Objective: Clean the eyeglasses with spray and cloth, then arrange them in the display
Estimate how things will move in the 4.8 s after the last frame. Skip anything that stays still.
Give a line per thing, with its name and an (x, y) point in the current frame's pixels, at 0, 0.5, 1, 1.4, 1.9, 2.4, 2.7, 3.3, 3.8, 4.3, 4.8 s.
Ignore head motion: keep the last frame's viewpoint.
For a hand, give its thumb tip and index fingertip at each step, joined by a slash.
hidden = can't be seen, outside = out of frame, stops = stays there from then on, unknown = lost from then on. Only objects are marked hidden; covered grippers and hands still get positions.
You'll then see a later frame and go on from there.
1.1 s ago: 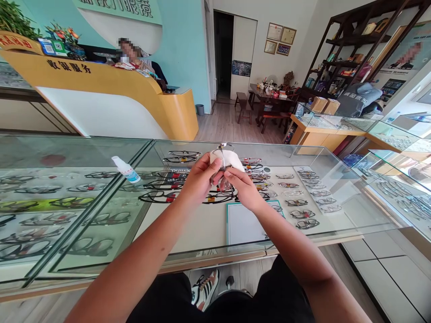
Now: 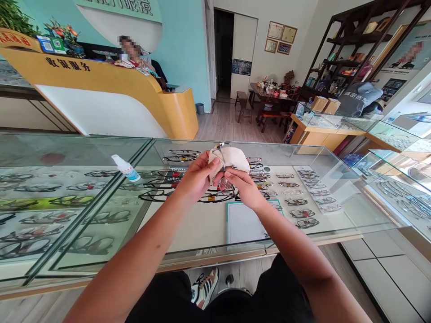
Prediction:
thin gray-framed eyeglasses: (224, 168) (224, 169) (223, 170) (228, 167) (225, 168) (227, 169) (227, 167) (229, 167) (224, 168) (237, 126) (235, 128)
beige cleaning cloth: (229, 161) (226, 163) (226, 165) (224, 163) (227, 163) (226, 162) (227, 161) (226, 163) (227, 161) (226, 120) (223, 124)
left hand: (222, 160)/(219, 162) (225, 166)/(223, 163) (217, 156)/(216, 168) (219, 163)/(221, 165) (225, 166)/(223, 167) (217, 158)/(219, 165) (227, 170)/(223, 164) (219, 162)/(221, 164) (225, 161)/(221, 166) (222, 119)/(220, 122) (223, 110)/(221, 129)
right hand: (223, 172)/(220, 187) (222, 173)/(217, 187) (222, 174)/(219, 190) (228, 169)/(223, 185) (223, 172)/(221, 188) (226, 170)/(223, 188) (225, 170)/(222, 186) (229, 167)/(224, 185) (225, 172)/(219, 190) (237, 122)/(237, 155) (235, 129)/(237, 158)

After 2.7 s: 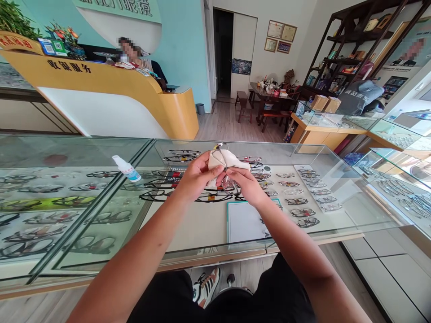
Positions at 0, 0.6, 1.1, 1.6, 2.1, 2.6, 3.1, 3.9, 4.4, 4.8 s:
thin gray-framed eyeglasses: (226, 167) (229, 167) (223, 167) (235, 125) (233, 127) (233, 126) (228, 123) (245, 102) (230, 109) (228, 109)
beige cleaning cloth: (226, 161) (225, 162) (226, 161) (224, 119) (222, 123) (223, 123) (219, 123) (226, 132) (224, 142) (225, 142)
left hand: (226, 170)/(223, 164) (219, 161)/(221, 163) (224, 161)/(220, 165) (220, 118)/(218, 122) (221, 109)/(220, 128) (231, 134)/(227, 121) (230, 120)/(224, 123) (221, 111)/(232, 121) (228, 118)/(228, 141) (234, 120)/(224, 145)
right hand: (224, 169)/(222, 186) (228, 166)/(224, 185) (224, 172)/(219, 190) (235, 121)/(236, 154) (233, 128)/(236, 158) (231, 124)/(233, 154) (225, 123)/(231, 153) (254, 98)/(232, 118) (235, 104)/(214, 117) (234, 104)/(212, 119)

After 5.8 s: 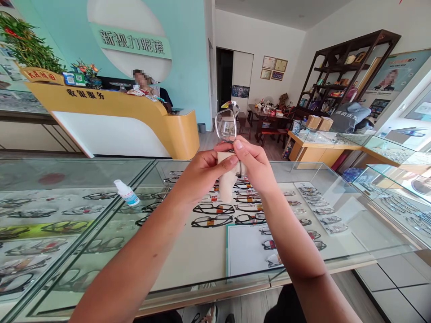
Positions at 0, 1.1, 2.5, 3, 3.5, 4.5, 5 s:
thin gray-framed eyeglasses: (229, 143) (233, 141) (247, 136) (242, 136) (233, 140) (248, 133) (239, 136)
beige cleaning cloth: (228, 173) (230, 166) (227, 155) (224, 156) (220, 159) (233, 158) (228, 160)
left hand: (244, 160)/(235, 168) (248, 168)/(241, 159) (230, 147)/(232, 156) (227, 145)/(225, 162) (229, 145)/(225, 158) (238, 154)/(238, 152) (229, 146)/(226, 162)
right hand: (235, 142)/(213, 154) (239, 137)/(220, 145) (252, 133)/(228, 133) (245, 136)/(221, 137) (232, 144)/(212, 139) (250, 134)/(233, 130) (241, 138)/(223, 137)

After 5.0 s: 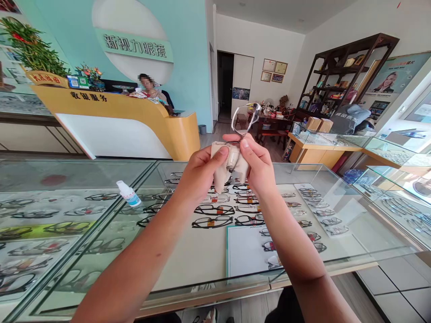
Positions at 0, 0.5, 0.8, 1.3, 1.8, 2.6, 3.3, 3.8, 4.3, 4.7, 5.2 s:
thin gray-framed eyeglasses: (240, 138) (236, 139) (234, 140) (244, 138) (247, 134) (261, 139) (258, 142) (248, 154) (246, 160) stops
beige cleaning cloth: (229, 161) (229, 161) (228, 164) (230, 161) (230, 149) (254, 244) (255, 260) stops
left hand: (230, 148)/(227, 163) (242, 159)/(236, 160) (237, 154)/(235, 153) (218, 139)/(224, 149) (242, 158)/(232, 180) (274, 227)/(261, 233) (265, 228)/(258, 238) (209, 154)/(200, 164) (236, 170)/(217, 142) (237, 169)/(222, 142) (234, 165)/(220, 142)
right hand: (241, 140)/(224, 139) (239, 141)/(223, 139) (236, 141)/(218, 139) (244, 138)/(228, 140) (242, 142)/(234, 153) (265, 135)/(251, 150) (258, 144)/(248, 160) (250, 154)/(245, 175) (244, 162)/(244, 186) (245, 164)/(243, 189) (246, 161)/(242, 179)

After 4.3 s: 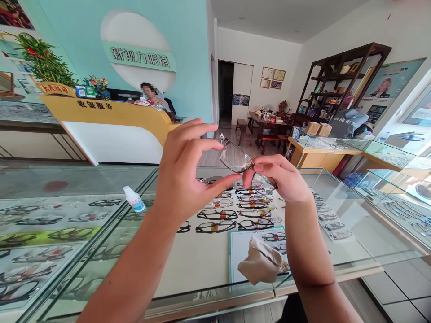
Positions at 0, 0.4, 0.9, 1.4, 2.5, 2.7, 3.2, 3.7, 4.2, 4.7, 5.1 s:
thin gray-framed eyeglasses: (251, 165) (251, 167) (249, 164) (233, 145) (223, 140) (224, 141) (225, 142) (225, 139) (228, 138) (232, 134) (231, 134)
left hand: (241, 175)/(224, 149) (242, 173)/(229, 149) (239, 170)/(226, 148) (217, 154)/(191, 135) (213, 151)/(181, 144) (221, 156)/(182, 146) (223, 157)/(172, 141) (224, 162)/(178, 129) (224, 159)/(180, 126) (220, 150)/(193, 124) (217, 149)/(193, 124)
right hand: (249, 167)/(249, 189) (250, 169)/(249, 192) (250, 166)/(247, 183) (260, 156)/(258, 142) (232, 162)/(262, 132) (233, 162)/(261, 131) (232, 157)/(259, 132) (235, 157)/(260, 129) (240, 155)/(265, 123) (245, 151)/(263, 125) (248, 150)/(260, 127)

